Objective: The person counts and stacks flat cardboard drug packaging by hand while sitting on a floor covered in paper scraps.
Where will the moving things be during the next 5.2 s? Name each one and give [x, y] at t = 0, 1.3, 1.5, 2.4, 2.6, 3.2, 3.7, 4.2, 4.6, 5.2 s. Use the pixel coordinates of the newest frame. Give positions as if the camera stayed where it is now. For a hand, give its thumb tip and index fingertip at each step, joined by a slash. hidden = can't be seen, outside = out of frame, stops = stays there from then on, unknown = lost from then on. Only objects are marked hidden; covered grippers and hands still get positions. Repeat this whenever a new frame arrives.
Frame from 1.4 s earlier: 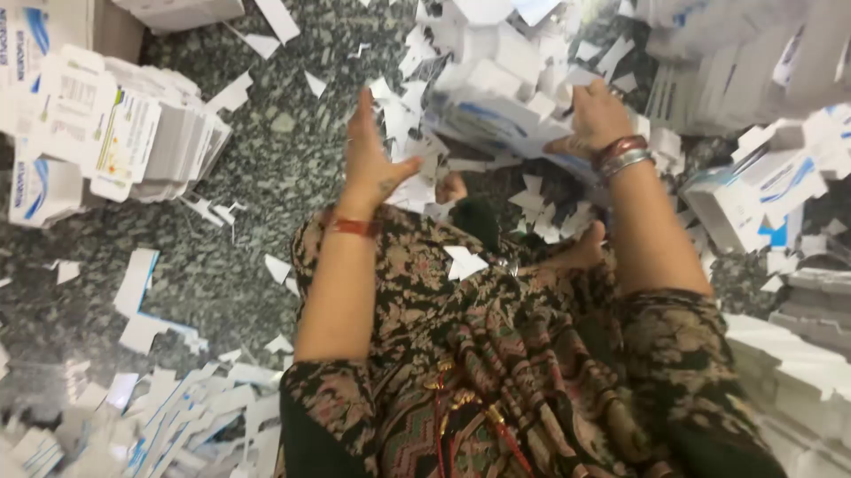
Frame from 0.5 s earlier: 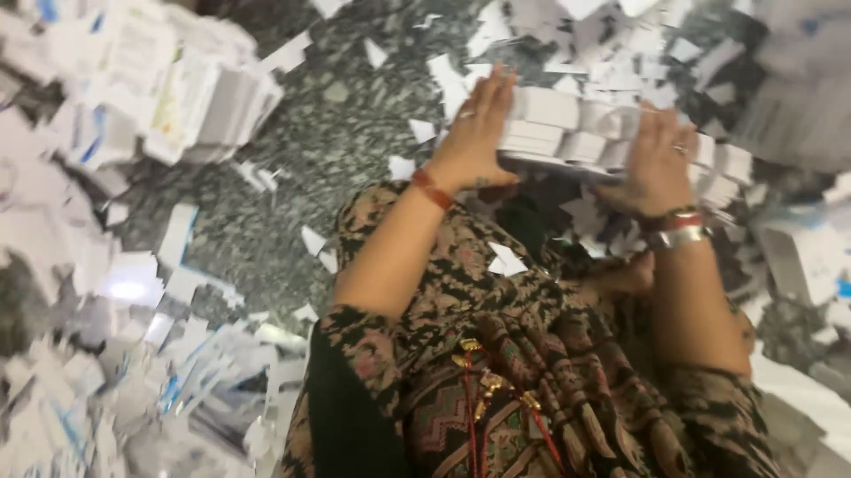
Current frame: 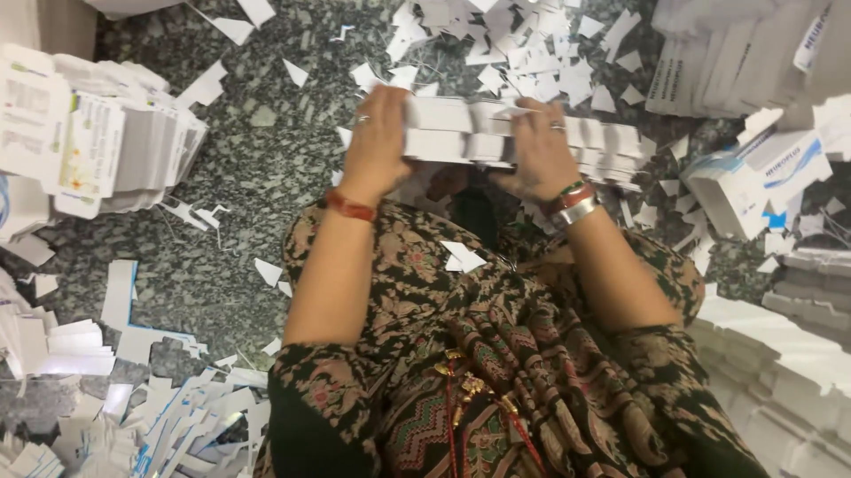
stack of long blue-and-white Neuroplus cartons: [512, 137] [506, 134] [509, 137] [513, 135] [530, 134] [498, 130] [495, 136] [494, 139] [503, 135] [483, 137]
left hand: [402, 162]/[408, 95] [427, 166]/[406, 88] [423, 167]/[406, 93] [456, 158]/[450, 87] [450, 158]/[446, 87] [429, 157]/[428, 89] [429, 162]/[425, 92] [400, 117]/[370, 70] [418, 177]/[404, 79] [395, 164]/[386, 88]
right hand: [495, 180]/[514, 111] [537, 169]/[611, 80] [499, 174]/[527, 93] [506, 122]/[515, 99] [653, 87]/[654, 82] [488, 179]/[534, 98] [488, 179]/[524, 99] [480, 183]/[517, 97] [502, 179]/[547, 96] [492, 179]/[530, 107]

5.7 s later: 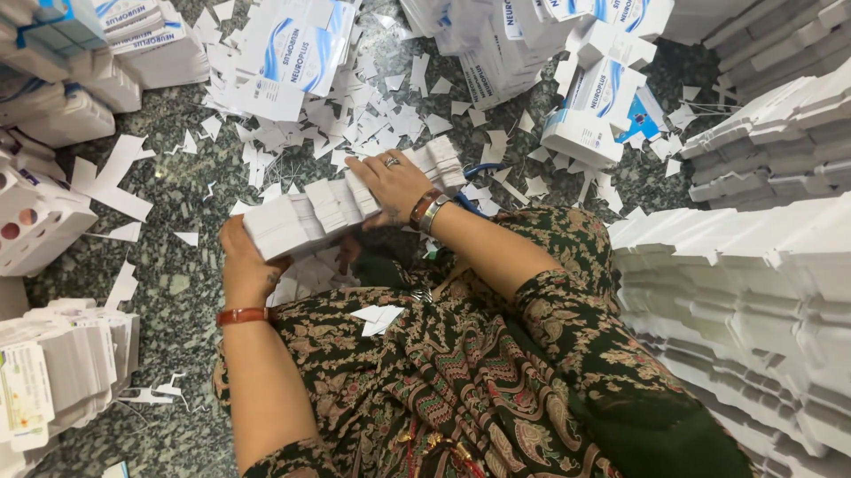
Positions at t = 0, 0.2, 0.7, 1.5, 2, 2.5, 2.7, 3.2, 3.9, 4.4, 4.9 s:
stack of long blue-and-white Neuroplus cartons: [352, 198] [355, 198] [357, 206] [702, 44] [627, 100] [608, 76] stops
left hand: [292, 258]/[243, 213] [291, 260]/[238, 216] [285, 259]/[253, 218] [315, 282]/[300, 263] [351, 285]/[341, 266] [364, 272]/[348, 254] [368, 271]/[354, 256] [416, 264]/[412, 215] [398, 274]/[376, 239] [397, 256]/[370, 222] [177, 367]/[142, 380]
right hand: [368, 233]/[352, 156] [367, 229]/[353, 161] [366, 228]/[367, 172] [777, 38]/outside [656, 38]/[639, 51] [677, 12]/outside [490, 102]/[503, 83] [414, 217]/[391, 198] [402, 246]/[390, 234] [395, 222]/[399, 195] [413, 230]/[399, 201]

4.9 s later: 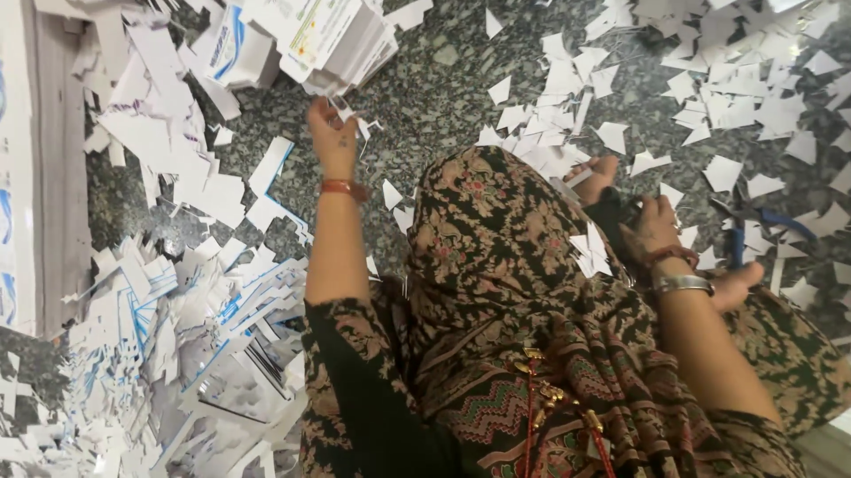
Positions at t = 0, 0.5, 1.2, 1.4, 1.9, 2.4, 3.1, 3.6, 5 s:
stack of small white cartons with yellow-green print: [332, 33] [337, 40] [347, 42] [366, 51] [466, 85] [464, 95] [479, 90] [518, 84] [667, 239]
left hand: [357, 118]/[326, 96] [356, 103]/[315, 73] [376, 111]/[331, 90] [404, 127]/[358, 99] [453, 153]/[440, 138] [384, 133]/[378, 117] [443, 89]/[431, 67] [506, 100]/[442, 43] [642, 248]/[644, 133]
right hand: [622, 230]/[643, 196] [633, 227]/[656, 188] [630, 228]/[660, 189] [625, 223]/[657, 191] [625, 220]/[656, 187] [609, 148]/[632, 113] [506, 135]/[511, 115] [551, 127]/[529, 113] [696, 272]/[729, 203]

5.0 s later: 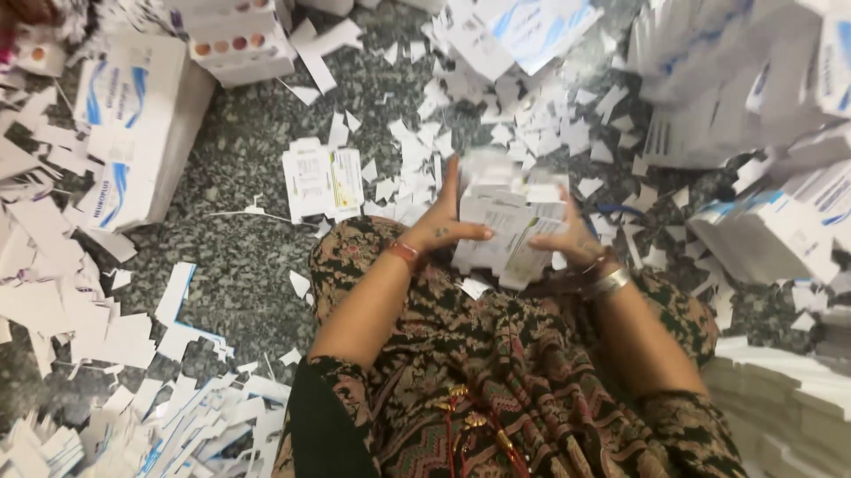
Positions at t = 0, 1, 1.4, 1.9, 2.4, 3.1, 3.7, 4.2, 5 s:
stack of small white cartons with yellow-green print: [512, 223] [498, 157] [491, 156] [507, 161] [509, 158] [501, 154] [497, 163] [507, 161] [502, 141]
left hand: [490, 238]/[454, 150] [433, 190]/[444, 127] [489, 129]/[463, 85] [507, 148]/[485, 96] [501, 139]/[478, 91] [506, 149]/[482, 96] [490, 126]/[483, 98] [510, 155]/[487, 105] [511, 153]/[491, 99]
right hand: [531, 241]/[536, 179] [509, 197]/[550, 133] [497, 200]/[535, 125] [531, 154]/[549, 134] [521, 165]/[575, 112] [509, 168]/[531, 125] [484, 225]/[528, 141] [509, 192]/[531, 130] [500, 177]/[516, 118]

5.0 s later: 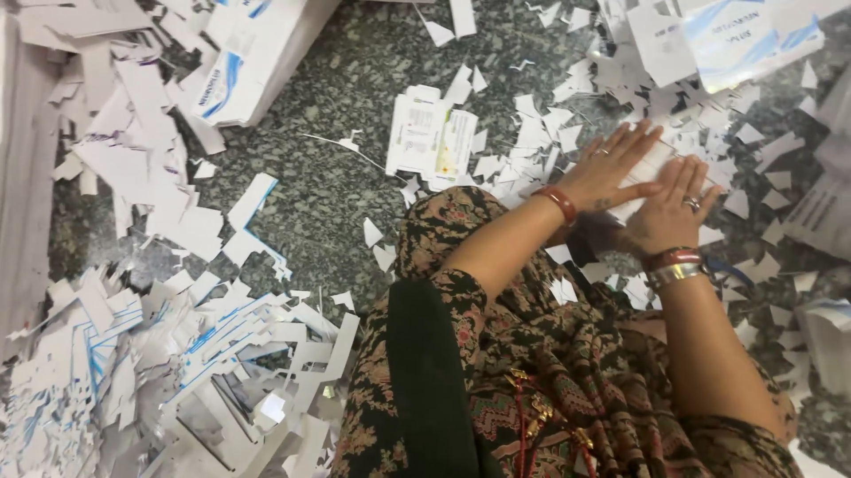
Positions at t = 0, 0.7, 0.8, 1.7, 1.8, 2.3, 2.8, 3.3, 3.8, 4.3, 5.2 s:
stack of small white cartons with yellow-green print: [648, 175] [640, 179] [645, 182] [667, 211] [670, 209] [658, 207] [656, 210] [699, 214] [633, 269] [647, 288] [688, 292]
left hand: [659, 192]/[660, 129] [635, 138]/[629, 98] [648, 159]/[633, 97] [611, 227]/[672, 158] [621, 226]/[675, 159] [603, 227]/[676, 157] [606, 226]/[673, 150] [644, 224]/[688, 130] [618, 180]/[619, 155] [551, 188]/[538, 168] [594, 221]/[558, 193]
right hand: [631, 211]/[679, 158] [613, 228]/[686, 164] [617, 227]/[686, 166] [642, 276]/[745, 201] [643, 269]/[740, 196] [624, 262]/[725, 200] [627, 266]/[725, 205] [726, 272]/[772, 195] [692, 313]/[684, 294] [694, 334]/[657, 288] [725, 345]/[682, 311]

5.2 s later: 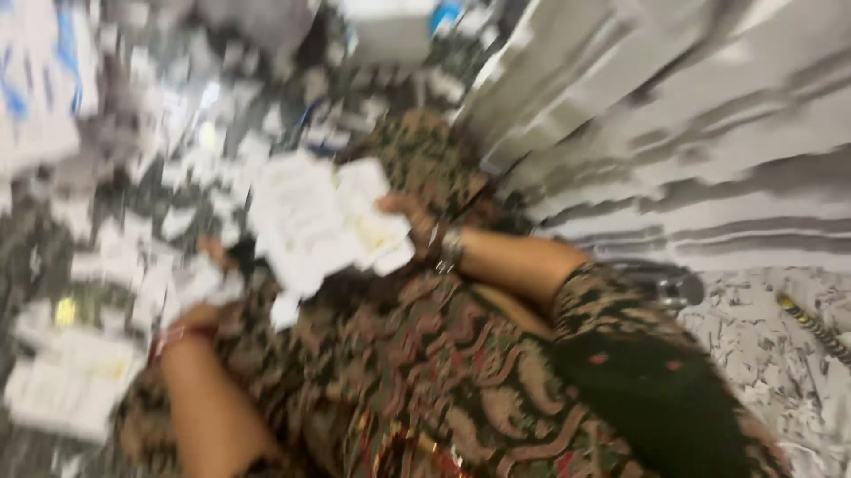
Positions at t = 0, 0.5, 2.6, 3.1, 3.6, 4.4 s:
stack of small white cartons with yellow-green print: [330, 219] [331, 249] [349, 292] [349, 295] [335, 297] [327, 296]
left hand: [239, 297]/[214, 311] [213, 295]/[210, 283] [305, 304]/[285, 264] [304, 307]/[286, 265] [293, 312]/[273, 266] [283, 314]/[259, 272]
right hand: [382, 203]/[357, 216] [370, 225]/[360, 231] unknown

